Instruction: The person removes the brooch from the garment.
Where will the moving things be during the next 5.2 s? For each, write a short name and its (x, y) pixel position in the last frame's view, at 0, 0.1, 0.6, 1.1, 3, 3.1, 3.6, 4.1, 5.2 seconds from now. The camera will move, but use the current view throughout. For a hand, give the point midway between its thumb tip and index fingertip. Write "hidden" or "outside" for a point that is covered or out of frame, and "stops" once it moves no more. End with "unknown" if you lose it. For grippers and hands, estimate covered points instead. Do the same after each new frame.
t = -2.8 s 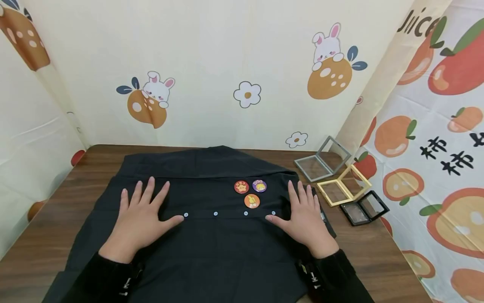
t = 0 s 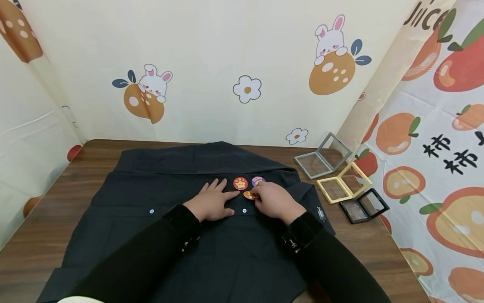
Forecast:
orange round pin badge: (250, 195) (250, 194) (249, 187) stops
right hand: (252, 198) (253, 198) (252, 188) (253, 185) (248, 197) stops

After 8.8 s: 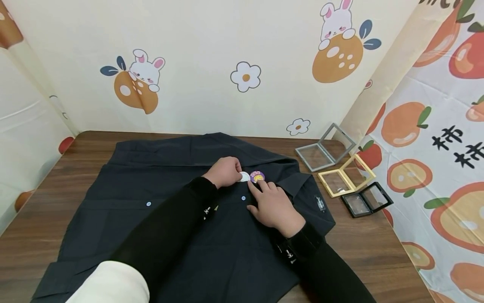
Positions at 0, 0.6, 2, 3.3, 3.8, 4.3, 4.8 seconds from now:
orange round pin badge: (244, 177) (237, 177) (227, 167) (232, 184) (230, 184) (229, 181) (228, 180)
left hand: (239, 176) (234, 174) (220, 170) (223, 190) (221, 192) (220, 189) (219, 182)
right hand: (247, 196) (247, 196) (231, 173) (230, 185) (228, 183) stops

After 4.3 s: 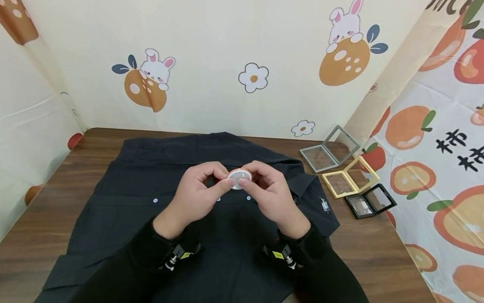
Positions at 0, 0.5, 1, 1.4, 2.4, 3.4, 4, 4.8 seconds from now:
orange round pin badge: (240, 178) (238, 178) (240, 182) (244, 188) (250, 202) (312, 133) (327, 136) hidden
right hand: (238, 179) (237, 179) (244, 180) (244, 185) (245, 202) (307, 134) (328, 139) (321, 157)

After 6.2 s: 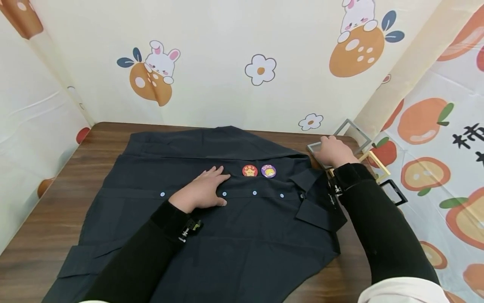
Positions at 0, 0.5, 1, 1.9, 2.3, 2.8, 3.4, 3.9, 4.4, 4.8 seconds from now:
purple round pin badge: (268, 171) (268, 171) (268, 171) (269, 171) (268, 171) (269, 170) (269, 167) (268, 160) (266, 158) (264, 158)
right hand: (318, 146) (291, 157) (273, 179) (268, 174) (269, 174) (269, 172) (271, 168) (271, 161) stops

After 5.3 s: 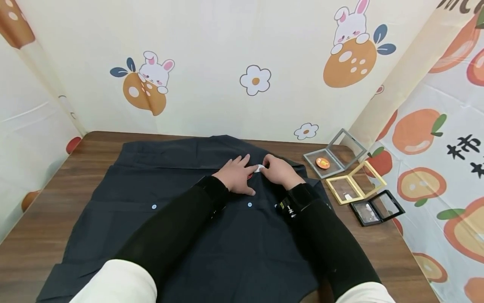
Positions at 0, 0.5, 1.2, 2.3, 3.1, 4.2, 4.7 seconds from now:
right hand: (262, 168) (261, 177) (259, 181) stops

